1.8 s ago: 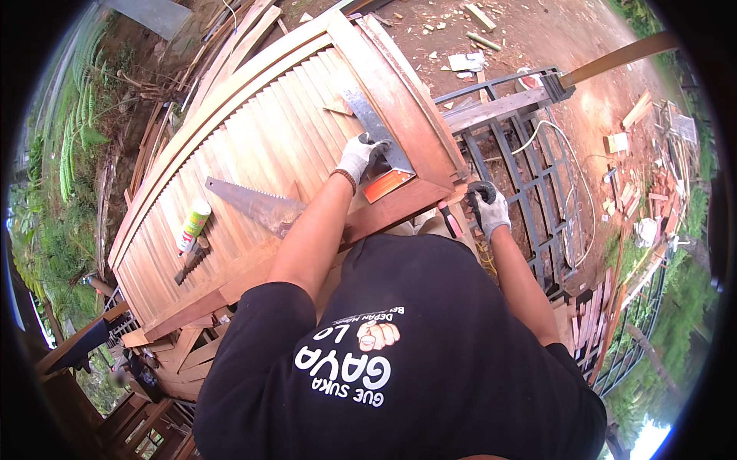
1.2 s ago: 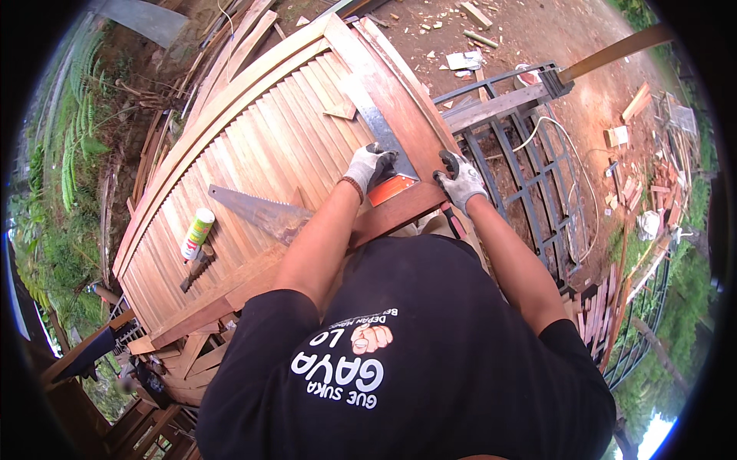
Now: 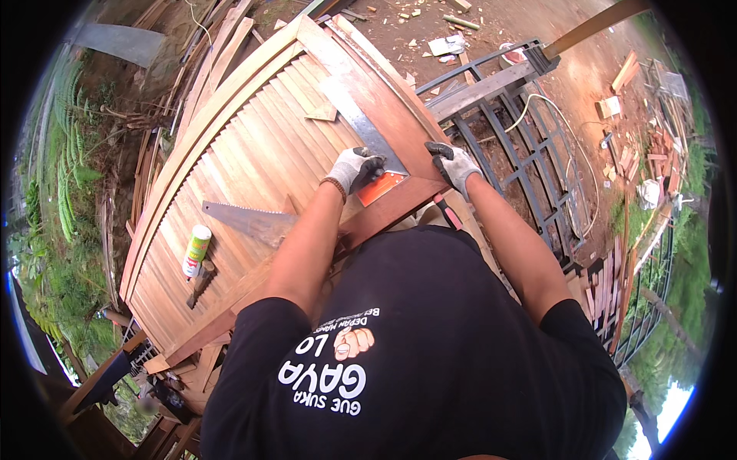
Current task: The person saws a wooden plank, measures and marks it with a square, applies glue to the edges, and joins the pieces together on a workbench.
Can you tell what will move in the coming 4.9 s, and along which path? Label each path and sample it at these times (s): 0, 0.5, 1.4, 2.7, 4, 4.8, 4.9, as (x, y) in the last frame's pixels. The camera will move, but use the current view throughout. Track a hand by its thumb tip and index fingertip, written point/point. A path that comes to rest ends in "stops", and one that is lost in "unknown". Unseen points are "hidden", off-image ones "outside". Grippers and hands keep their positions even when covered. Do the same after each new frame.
steel try square with orange handle: (371, 137) (368, 135) (372, 133) (369, 136) (366, 134) (500, 179) (511, 183)
left hand: (382, 159)/(382, 159) (381, 160)/(382, 159) (378, 156)/(384, 164) (378, 176)/(377, 170) (381, 151)/(376, 158) (487, 230)/(480, 223) (486, 227)/(481, 218)
right hand: (435, 159)/(427, 147) (434, 159)/(424, 147) (435, 161)/(425, 146) (435, 159)/(426, 146) (435, 156)/(427, 144) (503, 205)/(493, 200) (511, 205)/(500, 200)

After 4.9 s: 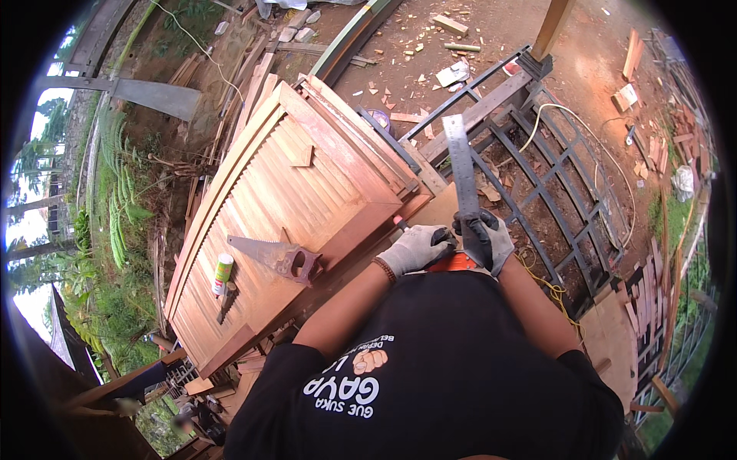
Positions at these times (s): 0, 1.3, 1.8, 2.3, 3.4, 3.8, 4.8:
steel try square with orange handle: (466, 195) (559, 248) (548, 202) (477, 104) (309, 79) (300, 87) (298, 89)
left hand: (444, 243)/(442, 236) (373, 180)/(335, 190) (378, 184)/(344, 194) (382, 183)/(351, 195) (401, 200)/(371, 216) (406, 206)/(377, 226) (409, 209)/(379, 224)
right hand: (467, 218)/(460, 215) (554, 263)/(555, 264) (547, 218)/(547, 217) (495, 122)/(500, 122) (303, 84)/(309, 89) (300, 102)/(301, 104) (301, 102)/(301, 102)

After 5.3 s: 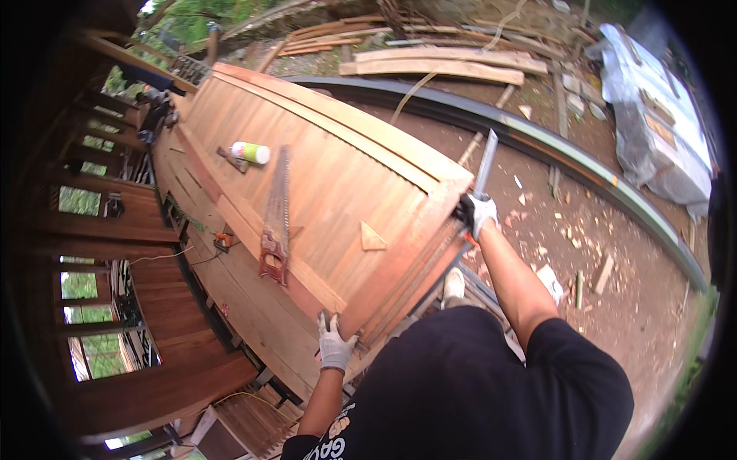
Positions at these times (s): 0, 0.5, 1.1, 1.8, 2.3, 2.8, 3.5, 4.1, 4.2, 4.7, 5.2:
steel try square with orange handle: (480, 184) (488, 176) (495, 189) (514, 235) (527, 260) (423, 221) (382, 226) (413, 242) (418, 229) (428, 201) (428, 206)
triangular wood offcut: (371, 238) (371, 238) (371, 238) (381, 226) (316, 209) stops
left hand: (358, 335)/(337, 312) (363, 326)/(342, 304) (355, 344)/(331, 337) (395, 227)/(373, 217) (315, 221)/(306, 214) (409, 298)/(400, 278) (367, 221)/(371, 218) (421, 207)/(419, 205) (427, 198)/(425, 194) (426, 173)/(415, 178) (425, 173)/(416, 179)
right hand: (463, 193)/(466, 195) (467, 189)/(472, 177) (498, 188)/(498, 188) (515, 261)/(513, 254) (526, 267)/(525, 258) (415, 254)/(411, 247) (443, 212)/(442, 203) (407, 190)/(403, 189) (409, 171)/(405, 168) (519, 246)/(517, 241) (503, 237)/(501, 232)

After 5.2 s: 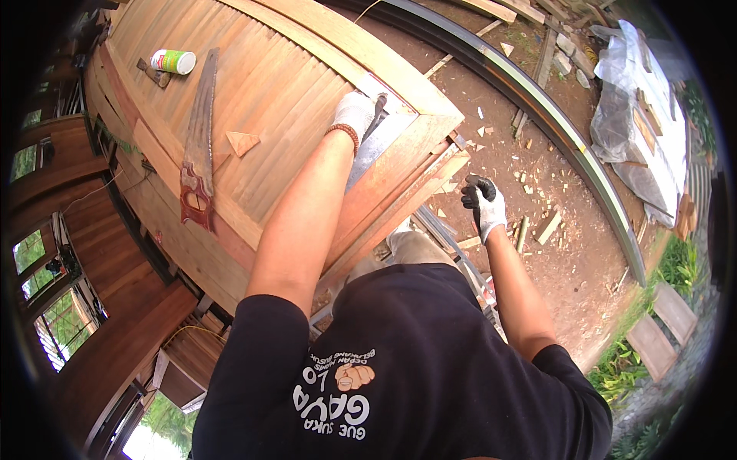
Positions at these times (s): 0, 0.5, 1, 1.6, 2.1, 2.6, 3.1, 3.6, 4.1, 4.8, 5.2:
steel try square with orange handle: (382, 136) (383, 135) (386, 134) (378, 145) (377, 145) (381, 143) (379, 151) (387, 144) (389, 144) (389, 145) (381, 155)
left hand: (384, 96)/(370, 101) (386, 100)/(374, 103) (390, 101)/(374, 104) (397, 97)/(378, 96) (396, 99)/(376, 105) (394, 99)/(375, 99) (403, 97)/(382, 97) (396, 103)/(378, 109) (396, 105)/(379, 116) (393, 106)/(385, 111) (401, 94)/(398, 94)
right hand: (470, 185)/(468, 178) (447, 142)/(450, 135) (437, 138)/(444, 135) (444, 137)/(449, 132) (442, 138)/(450, 135) (443, 136)/(448, 135) (448, 140)/(457, 132) (444, 142)/(452, 139) (442, 139)/(451, 141) (443, 141)/(452, 141) (464, 132)/(472, 133)

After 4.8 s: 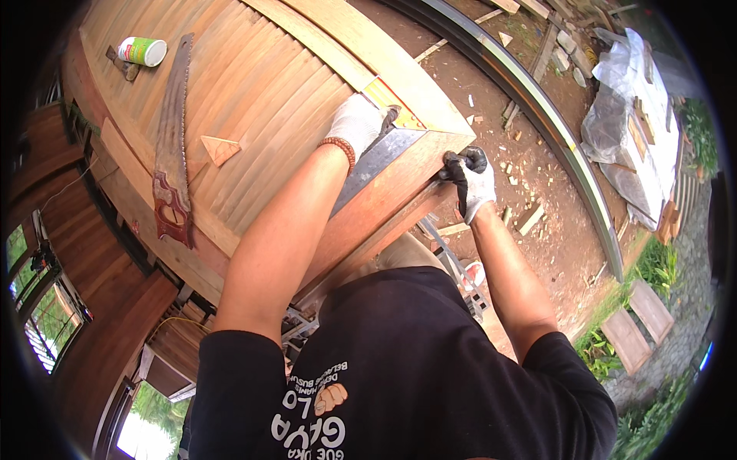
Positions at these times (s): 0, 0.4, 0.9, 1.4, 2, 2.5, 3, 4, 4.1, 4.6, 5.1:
steel try square with orange handle: (386, 151) (360, 171) (365, 160) (390, 142) (383, 149) (374, 161) (382, 155) (363, 137) (318, 135) (283, 301) (277, 340)
left hand: (394, 108)/(382, 111) (404, 96)/(400, 94) (407, 82)/(403, 78) (397, 103)/(381, 104) (392, 104)/(375, 103) (408, 97)/(390, 105) (400, 99)/(392, 95) (384, 90)/(378, 105) (343, 83)/(348, 98) (276, 264)/(255, 244) (328, 277)/(303, 251)
right hand: (446, 154)/(455, 154) (467, 142)/(475, 144) (469, 140)/(466, 133) (445, 146)/(454, 144) (443, 149)/(451, 146) (453, 145)/(460, 144) (454, 145)/(460, 146) (447, 140)/(452, 142) (443, 139)/(449, 140) (446, 134)/(449, 136) (352, 280)/(334, 267)

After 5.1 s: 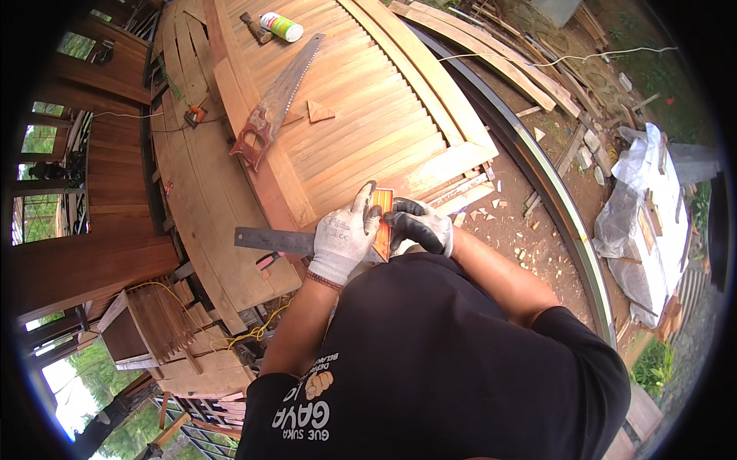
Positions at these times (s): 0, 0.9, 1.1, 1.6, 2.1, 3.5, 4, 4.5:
steel try square with orange handle: (311, 243) (381, 107) stops
dark pencil: hidden hidden hidden hidden hidden (317, 214) (338, 203) (349, 192)
left hand: (374, 213)/(365, 182) (385, 231)/(382, 204) (394, 219)/(398, 194) (398, 219)/(402, 196) (398, 219)/(404, 197) (406, 217)/(408, 197) (403, 224)/(408, 207) (397, 228)/(405, 211)
right hand: (395, 215)/(381, 208) (421, 117)/(416, 124) (431, 121)/(432, 124) unknown

